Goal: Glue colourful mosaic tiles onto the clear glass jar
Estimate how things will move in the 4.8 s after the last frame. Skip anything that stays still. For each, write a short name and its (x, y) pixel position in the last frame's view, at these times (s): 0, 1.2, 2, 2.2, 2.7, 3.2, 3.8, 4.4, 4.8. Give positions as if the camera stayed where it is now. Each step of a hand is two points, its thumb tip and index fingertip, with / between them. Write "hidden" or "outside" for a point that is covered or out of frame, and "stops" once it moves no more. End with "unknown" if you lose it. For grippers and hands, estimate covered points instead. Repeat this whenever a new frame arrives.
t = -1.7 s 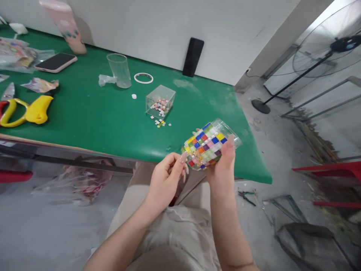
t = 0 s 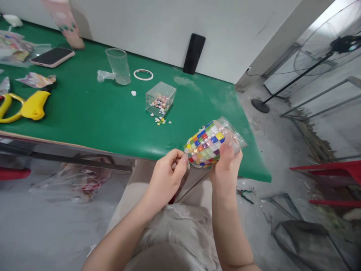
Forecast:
glass jar with colourful mosaic tiles: (214, 144) (201, 126) stops
small yellow mosaic tile: hidden hidden hidden hidden (186, 156) (187, 160) (196, 160) stops
left hand: (186, 157)/(184, 168) (195, 160)/(193, 173) (182, 141)/(193, 145) (180, 139)/(195, 142) (180, 141)/(196, 141) (181, 148)/(196, 148) (184, 150)/(197, 150) (191, 158)/(199, 163) (195, 156)/(198, 161)
right hand: (223, 140)/(218, 127) (194, 179)/(193, 151) (197, 159)/(195, 143) (196, 159)/(193, 149) (194, 160)/(185, 156) (197, 166)/(188, 158) (198, 162)/(195, 159) stops

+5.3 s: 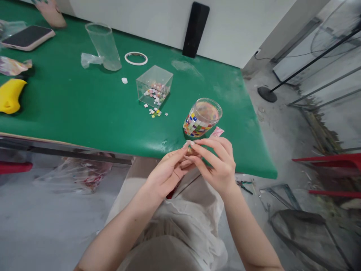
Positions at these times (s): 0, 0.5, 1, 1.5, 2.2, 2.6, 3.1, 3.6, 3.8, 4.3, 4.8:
pink glue tube: (217, 133) (217, 133) (216, 133) (224, 133) (238, 135) (243, 123) (233, 112) (251, 106) (260, 102) (303, 65) (313, 59)
small yellow mosaic tile: (190, 150) (186, 145) (181, 141) hidden hidden hidden hidden (181, 119) (186, 116) (217, 89) (224, 79)
left hand: (188, 146)/(192, 148) (184, 139)/(190, 149) (184, 135)/(187, 143) (179, 134)/(182, 138) (197, 130)/(195, 140) (185, 118)/(181, 124) (193, 111)/(189, 119) (185, 111)/(183, 123) (189, 102)/(186, 124) (227, 64)/(210, 107) (227, 59)/(212, 102)
right hand: (194, 155)/(191, 148) (210, 134)/(218, 149) (205, 138)/(208, 146) unknown

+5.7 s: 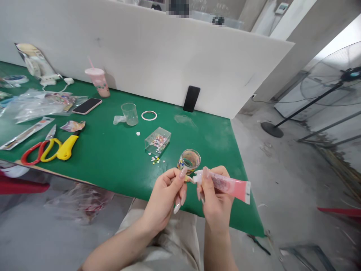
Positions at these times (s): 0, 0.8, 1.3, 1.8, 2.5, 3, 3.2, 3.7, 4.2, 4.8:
pink glue tube: (223, 184) (213, 178) (213, 181) (212, 179) (213, 182) (211, 179) (214, 180) (219, 185) (221, 186) (214, 184)
small yellow mosaic tile: (188, 178) (182, 180) (182, 179) (183, 180) (183, 183) (183, 184) (182, 184) (184, 186) (184, 188) (182, 188)
left hand: (186, 169)/(184, 186) (181, 169)/(182, 186) (183, 169)/(182, 185) (184, 171)/(182, 187) (184, 173)/(184, 189) (184, 175)/(182, 192) (183, 174)/(183, 192) (184, 173)/(184, 193) (182, 176)/(184, 194) (181, 176)/(180, 194)
right hand: (204, 171)/(205, 186) (223, 165)/(196, 168) (220, 166)/(193, 167) (214, 167)/(193, 173) (209, 169)/(192, 176) (208, 170)/(191, 175) (203, 170)/(193, 177) (205, 174)/(196, 185) (225, 173)/(195, 185) (201, 172)/(189, 174)

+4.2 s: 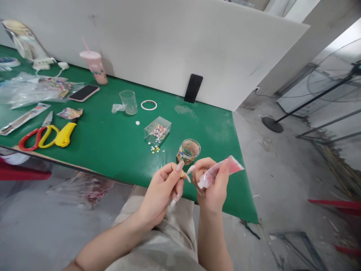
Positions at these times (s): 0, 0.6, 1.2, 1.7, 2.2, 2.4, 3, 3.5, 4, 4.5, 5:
pink glue tube: (220, 172) (214, 169) (216, 171) (216, 178) (218, 178) (218, 180) (217, 184) (217, 191) (225, 188) (202, 167) (203, 164)
small yellow mosaic tile: (183, 174) (181, 174) (182, 177) (184, 178) (185, 181) (185, 181) (185, 181) (182, 180) (179, 177) (177, 174) (163, 163)
left hand: (182, 162)/(182, 180) (180, 162)/(179, 179) (181, 166)/(183, 185) (182, 166)/(182, 185) (184, 168)/(183, 189) (184, 169)/(184, 189) (184, 169)/(183, 189) (182, 168)/(182, 187) (180, 168)/(181, 189) (177, 166)/(179, 183) (164, 158)/(163, 171)
right hand: (225, 159)/(194, 171) (201, 158)/(189, 160) (201, 160)/(189, 160) (201, 163)/(189, 162) (202, 164)/(191, 163) (202, 165)/(191, 163) (201, 169)/(192, 165) (196, 172)/(188, 164) (201, 170)/(197, 160) (195, 163)/(208, 156) (198, 164)/(212, 148)

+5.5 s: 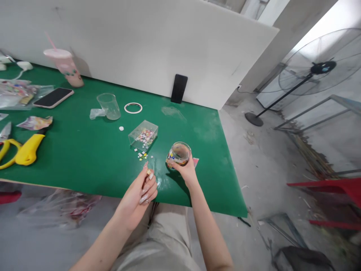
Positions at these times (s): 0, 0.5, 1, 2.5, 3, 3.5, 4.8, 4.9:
glass jar with colourful mosaic tiles: (178, 156) (191, 157) (195, 163) (196, 169) (196, 170) (196, 171) (192, 171) (192, 171)
left hand: (151, 165)/(150, 183) (168, 174)/(164, 183) (176, 179)/(167, 187) (179, 175)/(171, 148) (182, 179)/(175, 150) (181, 175)/(176, 153) (172, 180)/(169, 146) (170, 179)/(169, 147)
right hand: (172, 161)/(180, 149) (197, 156)/(192, 145) (207, 161)/(195, 149) (210, 165)/(195, 155) (212, 168)/(197, 159) (210, 167)/(197, 159) (207, 167)/(194, 158) (206, 167)/(194, 158)

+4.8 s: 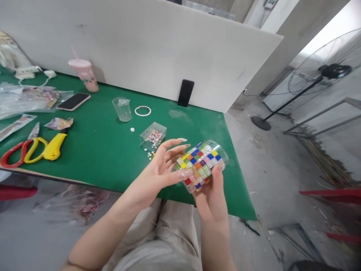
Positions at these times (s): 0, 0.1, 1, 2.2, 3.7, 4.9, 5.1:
glass jar with colourful mosaic tiles: (202, 165) (203, 165) (200, 167) (175, 173) (177, 155) stops
left hand: (185, 171)/(181, 142) (184, 170)/(181, 143) (182, 188)/(182, 149) (137, 177)/(138, 173) (138, 147)/(139, 155) stops
right hand: (216, 162)/(203, 155) (216, 162)/(203, 155) (216, 164)/(202, 157) (166, 179)/(181, 161) (167, 165)/(189, 147) (166, 162)/(193, 147) (167, 160)/(189, 147)

